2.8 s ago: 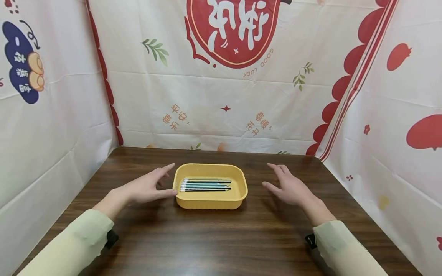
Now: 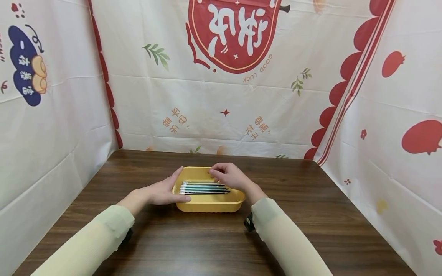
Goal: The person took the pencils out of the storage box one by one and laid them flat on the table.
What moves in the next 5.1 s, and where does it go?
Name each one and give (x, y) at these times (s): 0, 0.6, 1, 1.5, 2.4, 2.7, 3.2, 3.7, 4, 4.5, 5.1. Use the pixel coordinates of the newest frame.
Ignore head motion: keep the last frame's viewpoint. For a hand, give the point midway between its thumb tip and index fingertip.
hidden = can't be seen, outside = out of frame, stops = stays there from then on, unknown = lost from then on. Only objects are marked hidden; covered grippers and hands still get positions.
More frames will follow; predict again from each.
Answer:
dark pencil with white eraser: (205, 193) (205, 193) (205, 193) (205, 193) (206, 194) (206, 194) (207, 191) (207, 187) (209, 183) (214, 173) (235, 176)
right hand: (216, 173) (212, 178) (211, 185) (213, 193) (213, 196) (214, 195) (215, 192) (212, 189) (212, 185) (221, 175) (242, 178)

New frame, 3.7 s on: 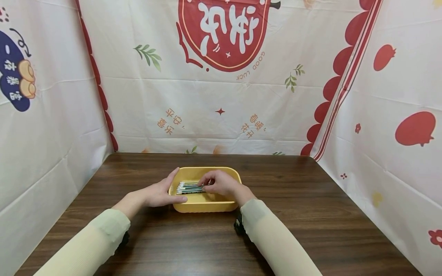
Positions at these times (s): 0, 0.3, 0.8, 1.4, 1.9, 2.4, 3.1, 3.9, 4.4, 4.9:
dark pencil with white eraser: (203, 187) (204, 183) (210, 172) (230, 175) (245, 173) (259, 167) (266, 169) (262, 174) stops
right hand: (208, 188) (208, 185) (216, 174) (238, 177) (252, 174) (267, 168) (273, 169) (267, 174) (265, 174) (264, 172)

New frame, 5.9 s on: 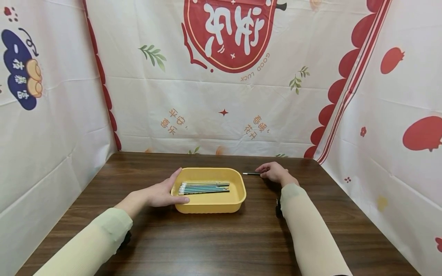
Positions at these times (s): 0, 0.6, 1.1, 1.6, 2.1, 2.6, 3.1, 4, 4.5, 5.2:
right hand: (266, 173) (270, 169) (265, 169) (242, 171) (219, 177) (212, 182) (211, 193) (212, 197) stops

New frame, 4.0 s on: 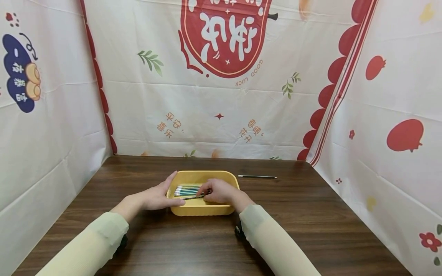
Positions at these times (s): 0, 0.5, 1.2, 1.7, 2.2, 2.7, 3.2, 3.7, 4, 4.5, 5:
black pencil with white eraser: (200, 197) (200, 198) (200, 196) (200, 193) (201, 187) (204, 179) (219, 174) (240, 167) (252, 166) (260, 171) (261, 180)
right hand: (208, 198) (209, 198) (208, 198) (206, 196) (206, 189) (212, 181) (227, 175) (249, 169) (261, 167) (269, 172) (267, 180)

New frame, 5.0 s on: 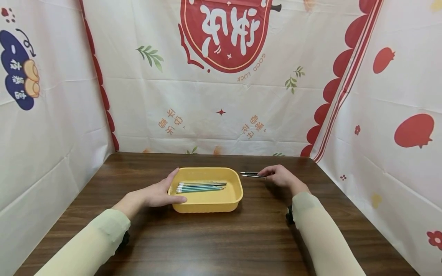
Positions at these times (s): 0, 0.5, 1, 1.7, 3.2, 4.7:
right hand: (270, 177) (269, 179) (268, 178) (267, 177) (257, 168) (222, 177)

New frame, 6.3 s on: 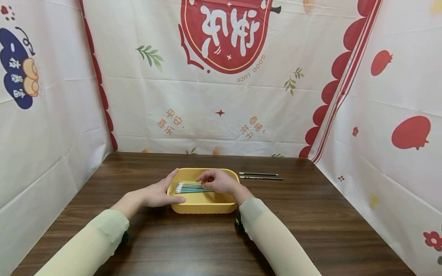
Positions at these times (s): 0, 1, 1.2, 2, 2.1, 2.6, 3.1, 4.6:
green pencil with white eraser: (200, 191) (200, 191) (200, 191) (200, 193) (200, 193) (200, 192) (201, 189) (225, 169)
right hand: (207, 185) (208, 192) (208, 193) (209, 194) (209, 194) (209, 193) (206, 190) (229, 169)

